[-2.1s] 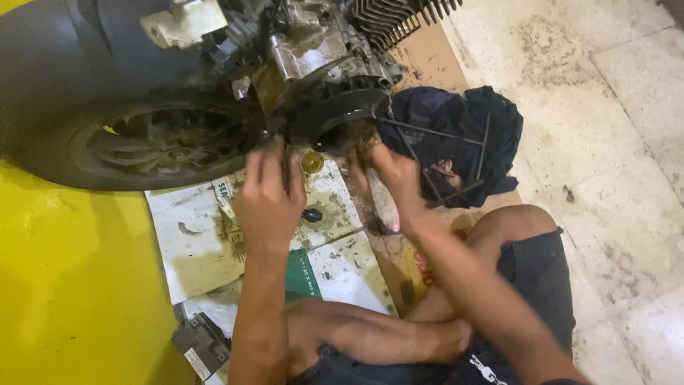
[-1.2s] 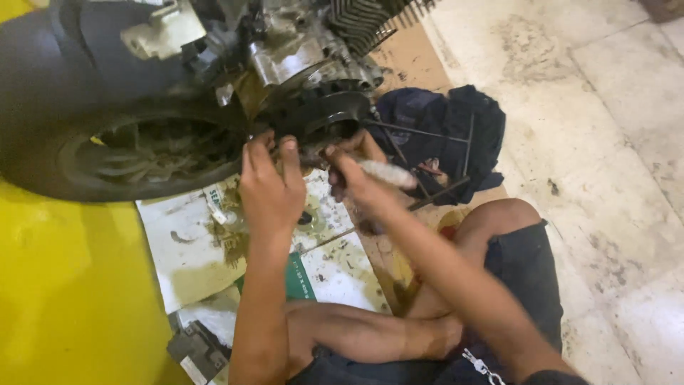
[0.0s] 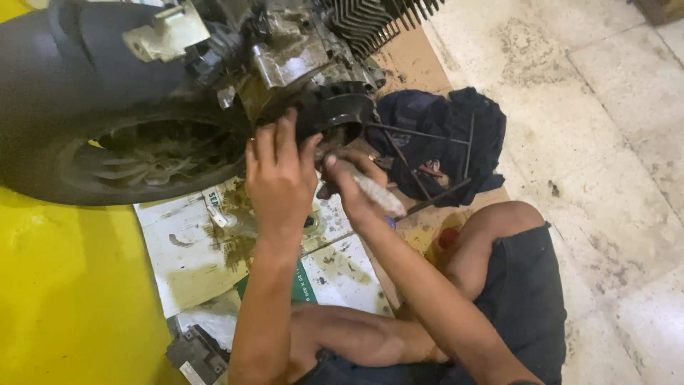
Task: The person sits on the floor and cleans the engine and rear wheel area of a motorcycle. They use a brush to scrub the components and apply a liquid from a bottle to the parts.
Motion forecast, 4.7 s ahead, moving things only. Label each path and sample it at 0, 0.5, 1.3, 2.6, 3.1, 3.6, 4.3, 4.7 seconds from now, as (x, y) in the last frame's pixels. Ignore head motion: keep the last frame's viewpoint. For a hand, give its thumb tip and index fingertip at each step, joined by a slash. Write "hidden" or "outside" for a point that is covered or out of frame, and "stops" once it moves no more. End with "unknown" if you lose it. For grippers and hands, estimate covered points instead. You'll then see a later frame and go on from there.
paintbrush with pale handle: (358, 180) (355, 179) (357, 181) (357, 176) (353, 186) (355, 186) (347, 186) (376, 141)
left hand: (319, 138)/(294, 114) (310, 163)/(283, 154) (308, 152)/(282, 132) (303, 154)/(271, 139) (322, 133)/(298, 112) (309, 161)/(284, 154) (307, 150)/(276, 126) (235, 169)/(220, 152)
right hand: (331, 156)/(332, 151) (327, 163)/(335, 161) (328, 156)/(329, 158) (322, 153)/(323, 160) (335, 161)/(331, 159) (338, 173)/(353, 169) (325, 169)/(327, 166) (315, 154)/(330, 126)

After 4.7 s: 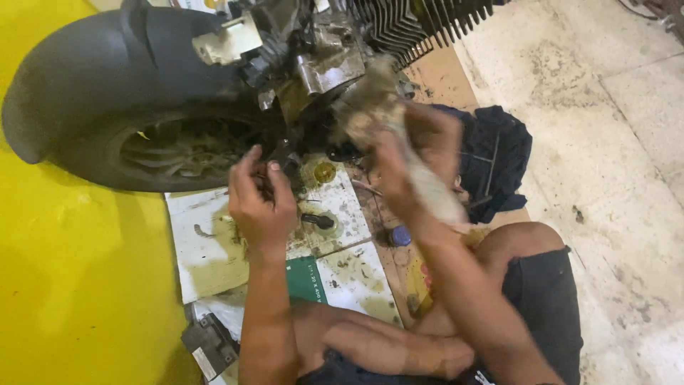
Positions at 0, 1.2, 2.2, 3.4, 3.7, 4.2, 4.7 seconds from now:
paintbrush with pale handle: (404, 150) (405, 108) (280, 158) (337, 202) (348, 199) (384, 204) (403, 191)
left hand: (270, 165)/(257, 149) (267, 172)/(259, 157) (240, 169)/(226, 151) (280, 174)/(280, 183) stops
right hand: (346, 157)/(361, 132) (379, 82)/(386, 90) (273, 169)/(281, 157) (336, 206)/(336, 203) (345, 192)/(346, 195) (366, 211)/(367, 193) (379, 194)/(390, 183)

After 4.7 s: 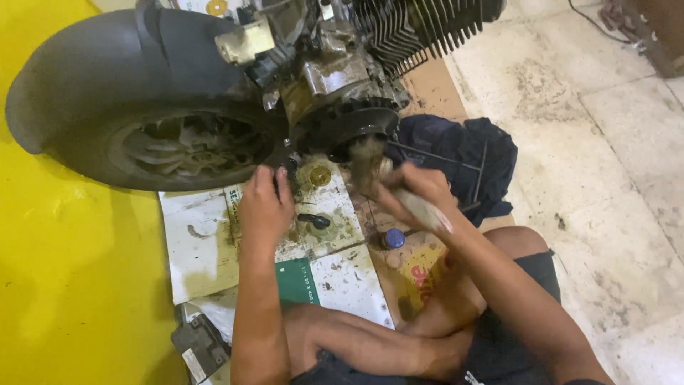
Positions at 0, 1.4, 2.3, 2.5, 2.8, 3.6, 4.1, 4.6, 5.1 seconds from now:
paintbrush with pale handle: (398, 190) (376, 210) (381, 196) (429, 166) (411, 189) (415, 174) (417, 179) stops
clear spray bottle with white nozzle: hidden hidden hidden hidden (316, 209) (316, 209) (264, 219) (252, 219) (406, 241)
left hand: (283, 174)/(280, 184) (284, 169)/(277, 185) (276, 172)/(276, 185) (274, 166)/(271, 182) (274, 174)/(266, 190) (267, 178)/(256, 194) (276, 226)/(237, 212) (256, 215)/(233, 219) (403, 246)/(386, 221)
right hand: (375, 192)/(386, 182) (370, 213)/(381, 219) (358, 184)/(365, 190) (394, 180)/(398, 181) (393, 189)/(398, 181) (407, 184)/(410, 180) (440, 203)/(443, 197) (379, 248)/(378, 212) (393, 244)/(392, 200)

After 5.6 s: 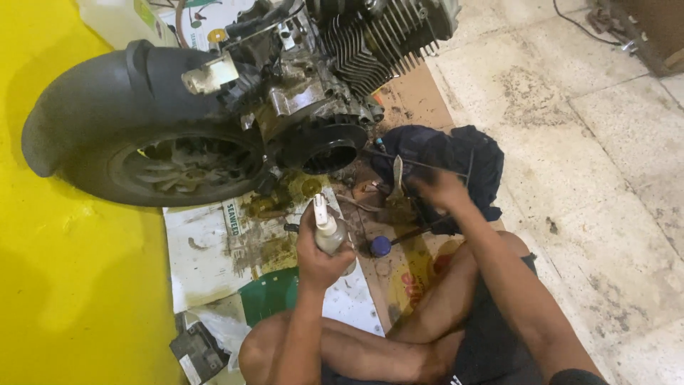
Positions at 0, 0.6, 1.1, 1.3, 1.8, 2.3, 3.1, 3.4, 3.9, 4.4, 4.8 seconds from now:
paintbrush with pale handle: (398, 187) (398, 187) (407, 189) (421, 147) (297, 59) (310, 58) (329, 27) (279, 53) (341, 24) outside (317, 36)
clear spray bottle with white nozzle: (330, 235) (287, 179) (304, 168) (310, 176) (282, 184) (277, 181) (287, 167) (286, 170) (286, 179) (293, 143) (301, 149)
left hand: (349, 250)/(326, 212) (326, 156)/(287, 119) (330, 142)/(296, 109) (335, 161)/(309, 135) (316, 173)/(289, 142) (321, 169)/(294, 144) (333, 157)/(310, 140) (330, 160)/(296, 136) (324, 160)/(301, 140) (331, 117)/(318, 107) (346, 138)/(318, 124)
right hand: (410, 180)/(425, 186) (393, 205)/(406, 188) (403, 201)/(404, 197) (405, 156)/(407, 147) (298, 89)/(294, 77) (327, 82)/(321, 77) (332, 59)/(336, 53) (272, 86)/(283, 80) (340, 37)/(350, 50) (369, 5)/(375, 13) (304, 57)/(307, 51)

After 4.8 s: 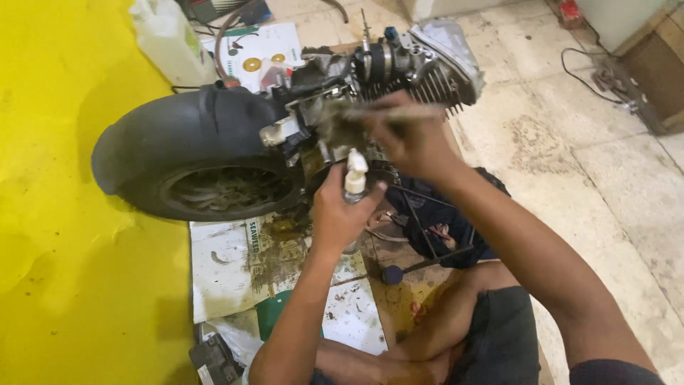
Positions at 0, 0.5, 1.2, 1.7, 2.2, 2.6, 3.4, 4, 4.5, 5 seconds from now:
paintbrush with pale handle: (379, 114) (353, 155) (274, 164) (285, 130) (266, 143) (273, 186) (299, 135) (348, 131) (376, 148) (366, 146)
clear spray bottle with white nozzle: (354, 199) (336, 220) (320, 228) (324, 221) (309, 235) (321, 239) (315, 231) (323, 213) (326, 211) (330, 209)
left hand: (387, 188)/(360, 171) (361, 204)/(339, 193) (343, 217)/(327, 204) (344, 214)/(339, 203) (329, 231)/(321, 209) (341, 226)/(332, 215) (333, 218)/(326, 197) (345, 201)/(339, 193) (347, 207)/(337, 180) (348, 210)/(335, 179)
right hand: (361, 123)/(361, 116) (345, 172)/(352, 151) (285, 168)/(285, 155) (296, 154)/(320, 137) (285, 153)/(311, 154) (281, 207)/(292, 190) (305, 147)/(295, 133) (368, 147)/(328, 122) (387, 166)/(353, 124) (363, 161)/(346, 127)

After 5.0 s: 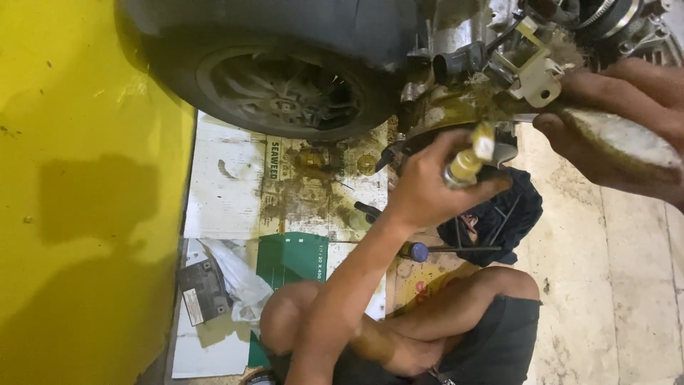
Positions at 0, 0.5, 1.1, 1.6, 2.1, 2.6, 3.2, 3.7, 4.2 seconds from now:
paintbrush with pale handle: (572, 123) (467, 135) (518, 133) (498, 126) (480, 141) (528, 144) (589, 50) (651, 139) (681, 187)
clear spray bottle with white nozzle: (457, 180) (463, 197) (455, 192) (431, 176) (417, 175) (443, 205) (422, 208) (476, 197) (474, 197)
left hand: (496, 193)/(478, 144) (498, 201)/(479, 163) (493, 199)/(474, 163) (468, 173)/(463, 151) (451, 174)/(442, 154) (485, 213)/(455, 164) (463, 206)/(445, 177) (534, 193)/(503, 183) (540, 180)/(496, 167)
right hand: (549, 140)/(554, 85) (468, 164)/(457, 114) (499, 139)/(496, 109) (485, 142)/(483, 103) (464, 156)/(484, 116) (505, 148)/(517, 117) (574, 59)/(554, 49) (631, 141)/(632, 124) (655, 176)/(660, 158)

